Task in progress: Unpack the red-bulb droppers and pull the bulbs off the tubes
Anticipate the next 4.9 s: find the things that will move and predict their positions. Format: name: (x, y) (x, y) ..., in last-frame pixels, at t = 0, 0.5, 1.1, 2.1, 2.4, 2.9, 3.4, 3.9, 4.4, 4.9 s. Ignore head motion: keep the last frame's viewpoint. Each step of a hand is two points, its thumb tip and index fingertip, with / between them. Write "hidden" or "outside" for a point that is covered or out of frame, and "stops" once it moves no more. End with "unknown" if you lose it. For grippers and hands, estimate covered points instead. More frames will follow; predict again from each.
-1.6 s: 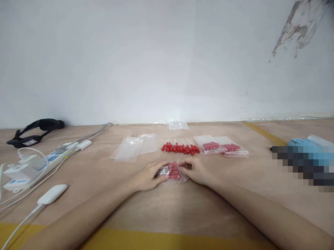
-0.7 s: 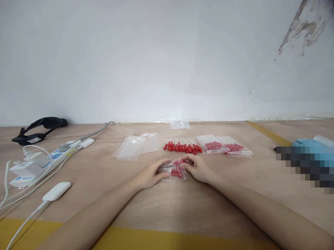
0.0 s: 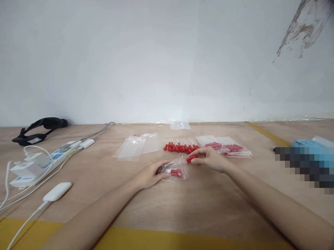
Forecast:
clear zip bag: (172, 172) (172, 171) (171, 171) (174, 174) (171, 174) (166, 174) (164, 177) (133, 148) (132, 149) (130, 150)
clear zip bag: (211, 142) (211, 142) (211, 142) (211, 142) (211, 142) (211, 142) (211, 142) (215, 143) (219, 129) (172, 187)
small bunch of red-bulb droppers: (187, 160) (204, 140) (199, 145) (199, 145) hidden hidden hidden hidden hidden hidden
small bunch of red-bulb droppers: (172, 172) (171, 171) (172, 172) (182, 165) (201, 142) (195, 146) (197, 146) (197, 146) hidden hidden
left hand: (170, 174)/(171, 162) (168, 173)/(171, 162) (169, 174)/(172, 163) (169, 185)/(176, 167) (166, 182)/(176, 168) (170, 174)/(177, 166) (160, 171)/(155, 167) (130, 146)/(124, 144) (138, 146)/(134, 144) (174, 188)/(181, 167)
right hand: (192, 162)/(189, 158) (207, 141)/(204, 139) (189, 163)/(188, 165) (187, 165)/(186, 161) (209, 138)/(208, 137) (196, 148)/(191, 146) (220, 142)/(226, 146) (221, 147)/(226, 151) (227, 124)/(226, 128) (181, 167)/(183, 168)

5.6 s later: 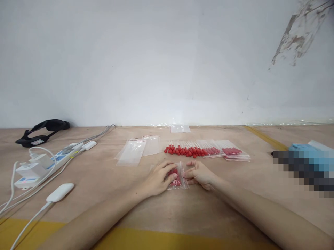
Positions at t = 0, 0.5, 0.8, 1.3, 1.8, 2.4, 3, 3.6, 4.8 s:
left hand: (176, 175)/(180, 166) (184, 171)/(187, 175) (183, 170)/(183, 175) (180, 169)/(178, 173) (181, 169)/(180, 173) (175, 163)/(179, 165) (173, 186)/(172, 160) (174, 186)/(172, 159) (174, 187)/(174, 163)
right hand: (181, 175)/(187, 164) (181, 176)/(187, 166) (184, 176)/(187, 166) (184, 177)/(184, 172) (186, 172)/(185, 176) (192, 179)/(187, 178) (182, 178)/(178, 171) (182, 181)/(175, 165) (180, 179)/(176, 176)

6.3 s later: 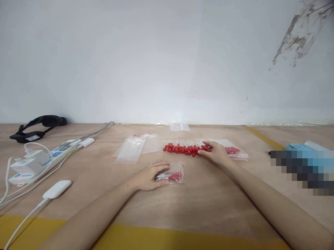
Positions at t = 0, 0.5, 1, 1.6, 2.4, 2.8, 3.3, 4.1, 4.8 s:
clear zip bag: (170, 174) (170, 174) (169, 175) (165, 173) (162, 175) (155, 164) (135, 149) (131, 152) (131, 152)
clear zip bag: (211, 147) (211, 147) (211, 147) (211, 147) (211, 147) (211, 147) (213, 148) (223, 132) (176, 181)
small bunch of red-bulb droppers: (170, 176) (171, 177) (173, 175) (193, 158) (189, 147) (190, 148) (190, 148) (190, 148) hidden
left hand: (168, 184)/(171, 167) (167, 178)/(172, 167) (170, 182)/(174, 166) (164, 181)/(166, 169) (161, 164)/(159, 161) (152, 157)/(148, 156) (131, 148)/(126, 145) (151, 153)/(150, 148) (176, 185)/(180, 166)
right hand: (200, 151)/(203, 142) (191, 160)/(192, 163) (178, 179)/(181, 177) (199, 151)/(197, 150) (186, 149)/(185, 142) (216, 146)/(223, 151) (217, 149)/(222, 150) (234, 123)/(234, 123) (181, 165)/(186, 162)

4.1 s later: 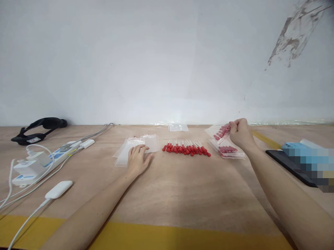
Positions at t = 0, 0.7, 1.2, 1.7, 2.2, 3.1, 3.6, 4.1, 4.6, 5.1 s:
clear zip bag: (219, 132) (174, 179) (173, 177) (172, 179) (170, 180) (170, 180) (168, 181) (169, 179) (169, 180) (169, 183)
left hand: (151, 154)/(149, 149) (175, 184)/(179, 165) (176, 169)/(182, 164) (183, 172)/(184, 174) (183, 173)/(187, 172) (183, 172)/(186, 173) (186, 172)/(184, 177) (180, 169)/(186, 162) (180, 167)/(184, 160) (183, 168)/(186, 169)
right hand: (231, 123)/(231, 123) (180, 164)/(185, 161) (179, 174)/(187, 164) (180, 174)/(188, 165) (186, 176)/(188, 165) (183, 177)/(187, 166) (181, 180)/(186, 167) (185, 178)/(186, 168) (181, 174)/(185, 164) (181, 173)/(187, 162)

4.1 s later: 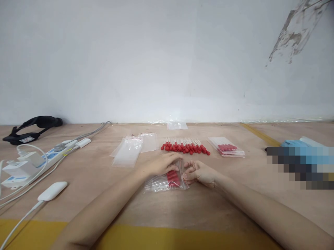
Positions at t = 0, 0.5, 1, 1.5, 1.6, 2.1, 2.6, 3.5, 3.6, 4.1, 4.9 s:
clear zip bag: (167, 180) (168, 180) (168, 184) (168, 183) (168, 183) (168, 183) (168, 180) (172, 174) (173, 172) (175, 173) (176, 171)
bunch of red-bulb droppers: hidden hidden hidden hidden hidden hidden hidden (172, 172) (173, 171) (176, 172) (183, 167)
left hand: (179, 168)/(184, 161) (179, 166)/(183, 159) (182, 167)/(185, 168) (182, 168)/(185, 169) (183, 169)/(186, 170) (179, 166)/(180, 170) unknown
right hand: (184, 177)/(185, 167) (180, 173)/(184, 163) (180, 172)/(186, 161) (183, 172)/(185, 161) (183, 173)/(185, 162) (185, 174)/(181, 173) (187, 171)/(184, 174) (180, 182)/(174, 169) (181, 183)/(175, 167) (182, 183)/(179, 170) (188, 174)/(184, 169)

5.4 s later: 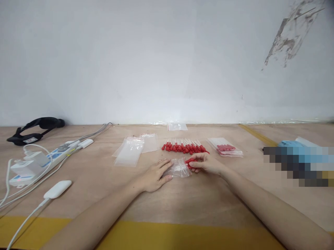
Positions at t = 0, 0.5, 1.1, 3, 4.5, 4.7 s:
clear zip bag: (176, 169) (169, 163) (173, 162) (136, 146) (132, 148) (132, 148)
clear zip bag of red-bulb droppers: (224, 147) (224, 147) (224, 147) (226, 146) (176, 171) (176, 173)
bunch of red-bulb droppers: (187, 165) (218, 140) (207, 146) stops
left hand: (172, 177)/(174, 163) (163, 165)/(167, 157) (168, 176)/(177, 167) (135, 146)/(129, 142) (171, 171)/(171, 160) (178, 165)/(183, 162)
right hand: (191, 164)/(188, 162) (218, 140)/(217, 138) (214, 150)/(208, 141) (228, 146)/(232, 149) (180, 168)/(187, 159) (179, 169)/(188, 160)

